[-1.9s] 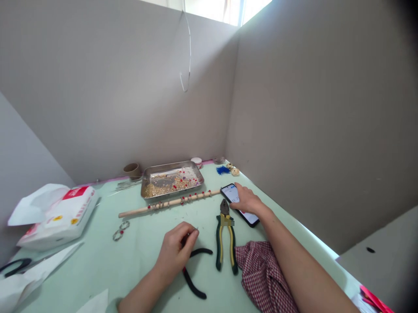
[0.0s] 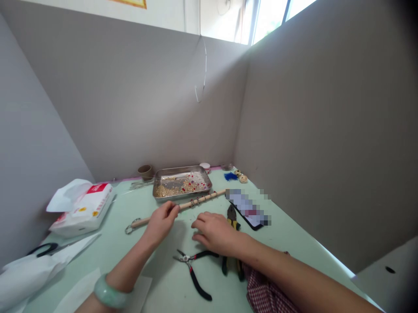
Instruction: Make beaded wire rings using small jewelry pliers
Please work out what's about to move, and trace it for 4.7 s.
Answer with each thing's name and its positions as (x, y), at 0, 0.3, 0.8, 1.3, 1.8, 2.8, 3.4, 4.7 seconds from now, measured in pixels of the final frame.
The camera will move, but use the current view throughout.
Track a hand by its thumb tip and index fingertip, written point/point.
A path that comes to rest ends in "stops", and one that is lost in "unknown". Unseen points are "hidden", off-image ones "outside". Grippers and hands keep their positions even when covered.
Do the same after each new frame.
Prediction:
small black-handled jewelry pliers: (194, 266) (194, 267) (197, 244) stops
wire ring with red bead: hidden (182, 229) (183, 221) (189, 221) (191, 223) (190, 228) (186, 222) (188, 218)
large yellow-green pliers: (233, 230) (233, 230) (233, 230) (233, 230) (233, 230) (233, 230) (227, 235) (224, 220)
left hand: (180, 206)/(178, 214) (185, 213)/(184, 226) (182, 213)/(183, 223) (187, 216)/(190, 226) (191, 221)/(189, 226) (189, 221)/(186, 223) stops
right hand: (194, 239)/(195, 231) (188, 273)/(185, 254) (194, 227)/(192, 226) (192, 223)/(193, 226) (194, 223)/(194, 225) (209, 213)/(210, 214) (224, 237)/(225, 220) (194, 219)/(192, 219)

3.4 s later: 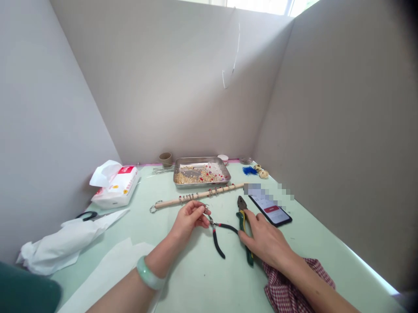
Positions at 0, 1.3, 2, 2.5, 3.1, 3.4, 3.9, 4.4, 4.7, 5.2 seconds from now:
small black-handled jewelry pliers: (218, 231) (218, 231) (215, 210) (206, 217) (214, 204) (213, 203) (214, 203) (213, 207) stops
wire ring with red bead: (206, 209) (208, 206) (201, 201) (200, 205) (207, 208) (207, 207) (202, 200) stops
large yellow-green pliers: (247, 227) (244, 212) stops
left hand: (206, 207)/(204, 208) (207, 207)/(204, 208) (200, 201)/(199, 203) (200, 201)/(199, 204) (207, 205)/(207, 209) (208, 205)/(208, 209) (204, 202)/(202, 204) (200, 204)/(199, 206) stops
right hand: (243, 229)/(244, 213) (214, 207)/(212, 208) (221, 216)/(215, 218) (216, 218)/(213, 220) (214, 205)/(210, 199) (210, 210)/(205, 205) (213, 210)/(216, 222) (212, 213)/(220, 225) stops

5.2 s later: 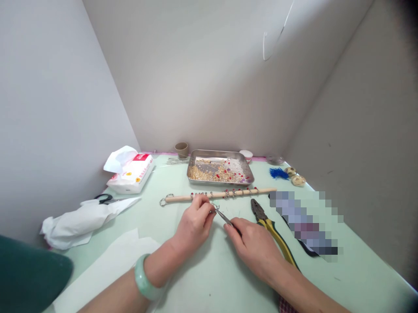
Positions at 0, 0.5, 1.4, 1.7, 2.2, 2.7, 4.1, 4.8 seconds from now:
small black-handled jewelry pliers: (230, 223) (232, 219) (228, 222) (233, 236) (235, 234) (230, 222) (228, 222) (234, 232)
left hand: (211, 211)/(216, 214) (210, 216)/(219, 208) (213, 204)/(215, 208) (213, 211)/(217, 202) (217, 212)/(217, 209) (216, 208)/(218, 210) (219, 213)/(218, 212) (220, 214)/(219, 205)
right hand: (228, 224)/(235, 238) (231, 220)/(238, 235) (227, 225)/(235, 242) (229, 220)/(226, 244) (229, 218)/(227, 239) (227, 223)/(234, 240) (227, 223)/(232, 242) (228, 222)/(228, 242)

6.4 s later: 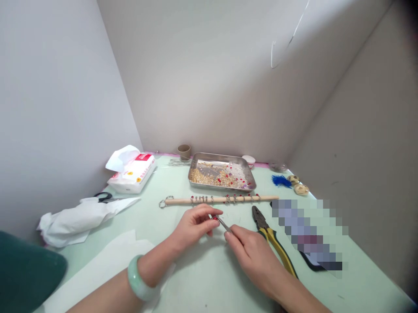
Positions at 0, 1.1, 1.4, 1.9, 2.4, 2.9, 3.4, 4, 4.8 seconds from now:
small black-handled jewelry pliers: (228, 229) (231, 231) (231, 231) (231, 230) (234, 229) (229, 247) (230, 247) (227, 240) (227, 234)
wire ring with red bead: (215, 217) (212, 215) (213, 217) (214, 219) (212, 214) (216, 213) (223, 217) (226, 220) (222, 230)
left hand: (219, 223)/(223, 216) (217, 221)/(217, 212) (218, 222)/(219, 213) (214, 218)/(219, 216) (211, 214)/(211, 211) (215, 212)/(213, 210) (223, 220)/(217, 217) (224, 225)/(219, 222) (233, 246)/(234, 228)
right hand: (228, 232)/(236, 250) (228, 233)/(233, 242) (229, 233)/(232, 236) (229, 232)/(229, 241) (230, 228)/(229, 238) (227, 233)/(221, 255) (227, 230)/(216, 249) (227, 234)/(226, 252) (230, 240)/(228, 248)

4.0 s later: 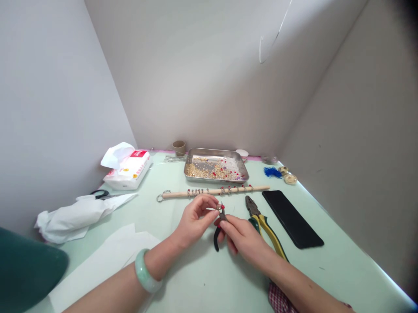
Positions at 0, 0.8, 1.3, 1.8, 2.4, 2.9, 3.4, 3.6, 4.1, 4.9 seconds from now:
wire ring with red bead: (221, 208) (217, 217) (216, 224) (216, 226) (216, 224) (217, 215) (217, 210) (214, 209) (206, 200) (214, 209)
left hand: (218, 212)/(214, 210) (227, 229)/(228, 214) (229, 234)/(229, 219) (228, 234)/(230, 222) (229, 233)/(228, 218) (223, 222)/(224, 223) (222, 215)/(223, 223) (216, 207)/(224, 221) (201, 192)/(213, 205) (215, 204)/(224, 214)
right hand: (221, 221)/(221, 237) (225, 226)/(223, 233) (223, 231)/(222, 239) (224, 233)/(217, 237) (220, 230)/(223, 245) (216, 252)/(220, 255) (213, 242)/(209, 243) (217, 241)/(210, 241) (215, 234)/(212, 239) (219, 230)/(217, 236)

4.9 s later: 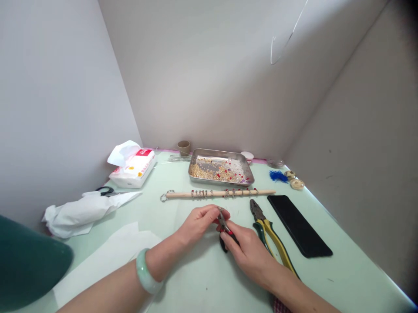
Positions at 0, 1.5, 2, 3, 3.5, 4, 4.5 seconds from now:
left hand: (221, 207)/(229, 217) (214, 203)/(217, 202) (215, 206)/(217, 205) (216, 206)/(218, 203) (217, 207)/(220, 207) (217, 209)/(220, 206) (219, 208)/(220, 202)
right hand: (224, 233)/(221, 239) (224, 227)/(222, 241) (224, 228)/(230, 245) (223, 228)/(228, 240) (224, 230)/(228, 243) (224, 228)/(232, 244) (228, 226)/(228, 247)

